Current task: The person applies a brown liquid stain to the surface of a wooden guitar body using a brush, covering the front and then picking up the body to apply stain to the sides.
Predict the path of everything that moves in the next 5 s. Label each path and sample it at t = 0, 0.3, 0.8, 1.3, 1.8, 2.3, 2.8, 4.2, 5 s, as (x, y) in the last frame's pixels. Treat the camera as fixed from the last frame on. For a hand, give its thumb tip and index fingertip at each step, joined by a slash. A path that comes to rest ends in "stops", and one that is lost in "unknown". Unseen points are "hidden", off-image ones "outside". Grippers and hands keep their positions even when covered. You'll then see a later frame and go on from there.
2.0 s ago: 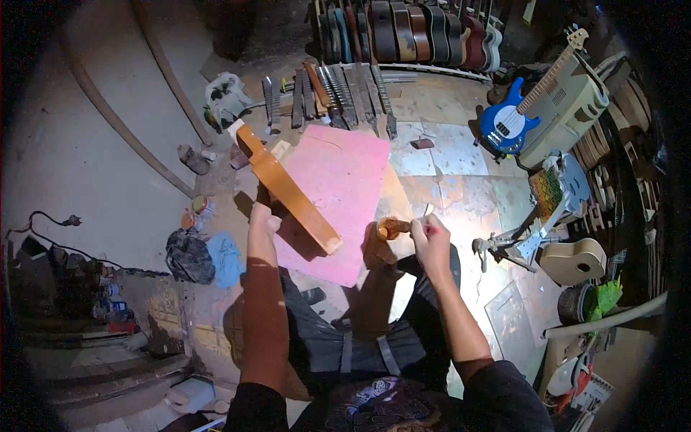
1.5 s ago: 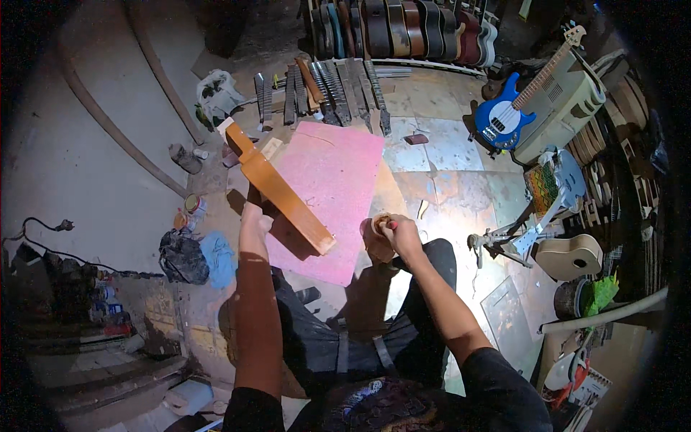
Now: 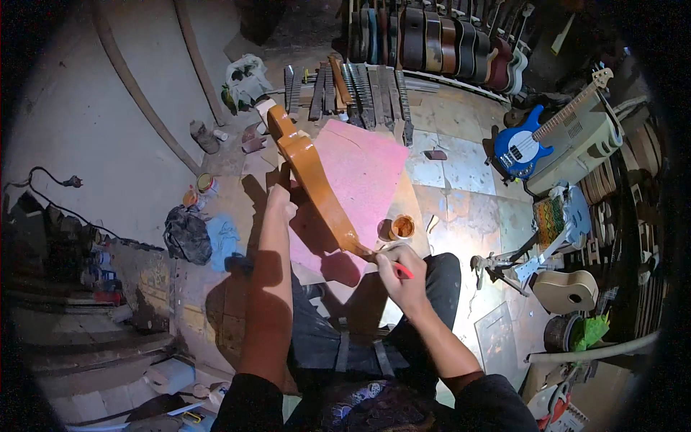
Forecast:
wooden guitar body: (312, 178) (322, 171) (315, 174) (300, 180) (297, 185) (284, 197) (279, 192) (286, 186) (286, 174)
red-handled paintbrush: (383, 260) (369, 234) (380, 237) (379, 259) (384, 274) (391, 273) (396, 257) (414, 226) (370, 243)
left hand: (285, 161)/(296, 175) (294, 158)/(302, 172) (289, 160)/(296, 173) (282, 163)/(290, 169) (279, 164)/(286, 169) (270, 173)/(278, 174) (264, 170)/(275, 172) (272, 167)/(280, 169) (261, 149)/(271, 158)
right hand: (379, 255)/(381, 256) (366, 237)/(370, 237) (378, 235)/(383, 241) (376, 257)/(380, 254) (378, 274)/(382, 272) (382, 268)/(385, 264) (395, 252)/(395, 252) (415, 219)/(416, 225) (372, 246)/(372, 245)

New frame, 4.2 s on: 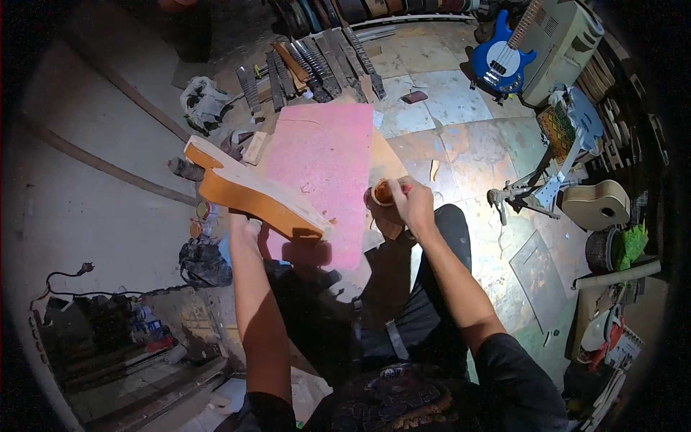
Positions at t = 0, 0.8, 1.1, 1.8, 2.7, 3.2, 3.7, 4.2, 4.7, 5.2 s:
wooden guitar body: (257, 194) (253, 182) (250, 184) (247, 189) (244, 190) (251, 186) (246, 187) (254, 179) (253, 173) (260, 166)
red-handled paintbrush: (396, 190) (351, 225) (343, 226) (352, 218) (347, 217) (356, 212) (360, 222) (364, 204) (347, 211) (371, 210)
left hand: (235, 184)/(246, 180) (219, 171)/(235, 173) (216, 175)/(232, 180) (213, 181)/(230, 182) (212, 185)/(229, 187) (215, 181)/(231, 183) (211, 185)/(226, 187) (215, 179)/(230, 177) (218, 184)/(232, 182) (225, 178)/(241, 175)
right hand: (394, 182)/(399, 187) (353, 228)/(354, 226) (340, 233)/(344, 224) (352, 225)/(353, 222) (356, 220)/(355, 220) (361, 211)/(360, 213) (367, 220)/(364, 223) (371, 204)/(370, 205) (351, 217)/(354, 214) (373, 211)/(373, 209)

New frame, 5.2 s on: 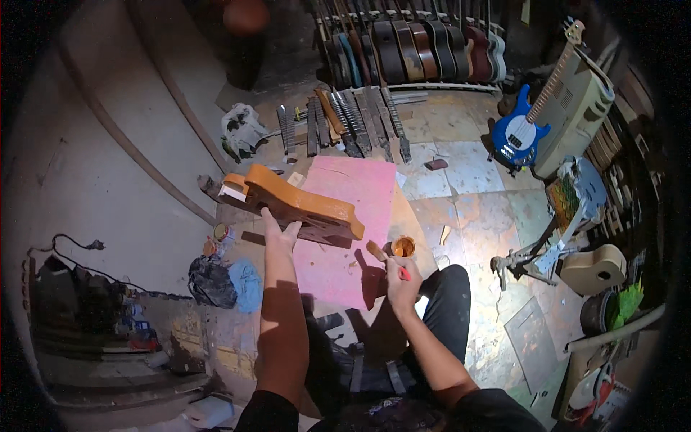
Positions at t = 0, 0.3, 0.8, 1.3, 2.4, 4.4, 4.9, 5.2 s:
wooden guitar body: (294, 204) (294, 207) (316, 196) (327, 193) (332, 225) (347, 239) (348, 242) (353, 242)
red-handled paintbrush: (389, 260) (381, 234) (390, 223) (356, 220) (413, 240) (370, 209) (354, 213) (370, 214)
left hand: (260, 207)/(274, 209) (264, 206)/(282, 215) (290, 198)/(305, 204) (308, 203)/(308, 216) (314, 238)/(287, 225) (327, 238)/(326, 223) (336, 238)/(330, 223) (335, 241)/(330, 222)
right hand: (390, 261)/(391, 260) (396, 236)/(395, 236) (399, 230)/(398, 227) (361, 225)/(362, 218) (411, 241)/(416, 237) (376, 202)/(378, 196) (359, 210)/(363, 206) (375, 210)/(378, 206)

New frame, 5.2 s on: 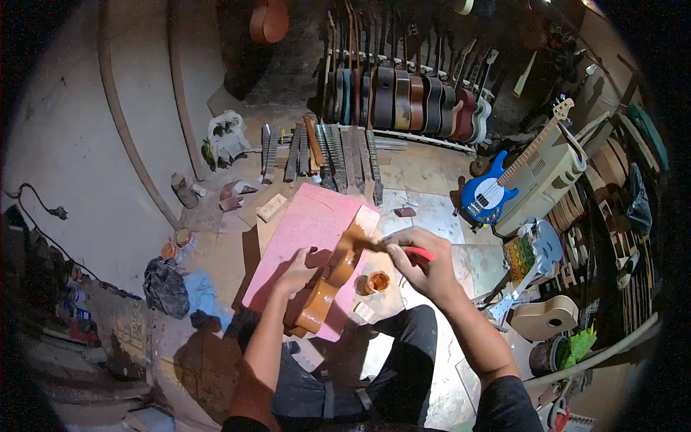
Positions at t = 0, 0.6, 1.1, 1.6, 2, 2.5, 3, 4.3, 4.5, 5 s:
wooden guitar body: (336, 272) (329, 268) (323, 270) (316, 268) (316, 264) (316, 264) (311, 263) (307, 259) (309, 259) (327, 255)
red-handled paintbrush: (389, 247) (407, 241) (403, 229) (398, 220) (411, 214) (407, 221) (394, 236) (359, 236) (359, 235) (377, 234)
left hand: (320, 269)/(315, 250) (320, 267)/(313, 248) (317, 269)/(312, 248) (310, 261)/(310, 251) (302, 261)/(309, 253) (307, 262)/(312, 254) (303, 263)/(309, 258) (320, 303)/(319, 296) (316, 303)/(319, 296) (315, 295)/(322, 291)
right hand: (395, 245)/(396, 241) (407, 244)/(408, 239) (411, 221)/(412, 222) (410, 208)/(405, 214) (417, 212)/(410, 216) (413, 217)/(408, 219) (397, 233)/(399, 232) (363, 237)/(369, 236) (363, 236)/(369, 235) (375, 229)/(382, 230)

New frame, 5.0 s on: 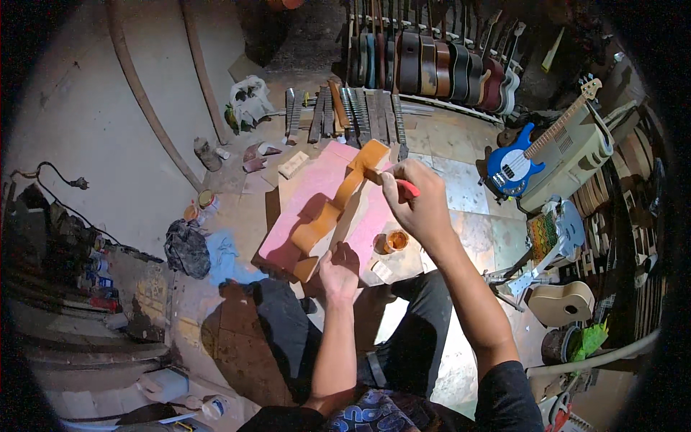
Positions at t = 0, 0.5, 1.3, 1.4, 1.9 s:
wooden guitar body: (341, 210) (326, 202) (324, 214) (316, 214) (323, 217)
red-handled paintbrush: (388, 180) (377, 184) (398, 185) (383, 197) (452, 217)
left hand: (328, 250)/(335, 246) (297, 235)/(307, 229) (319, 222)/(325, 217) (320, 224)/(324, 218) (299, 230)/(310, 232)
right hand: (385, 175)/(392, 177) (372, 181)/(383, 182) (392, 179)/(400, 184) (385, 194)/(390, 196) (451, 210)/(448, 215)

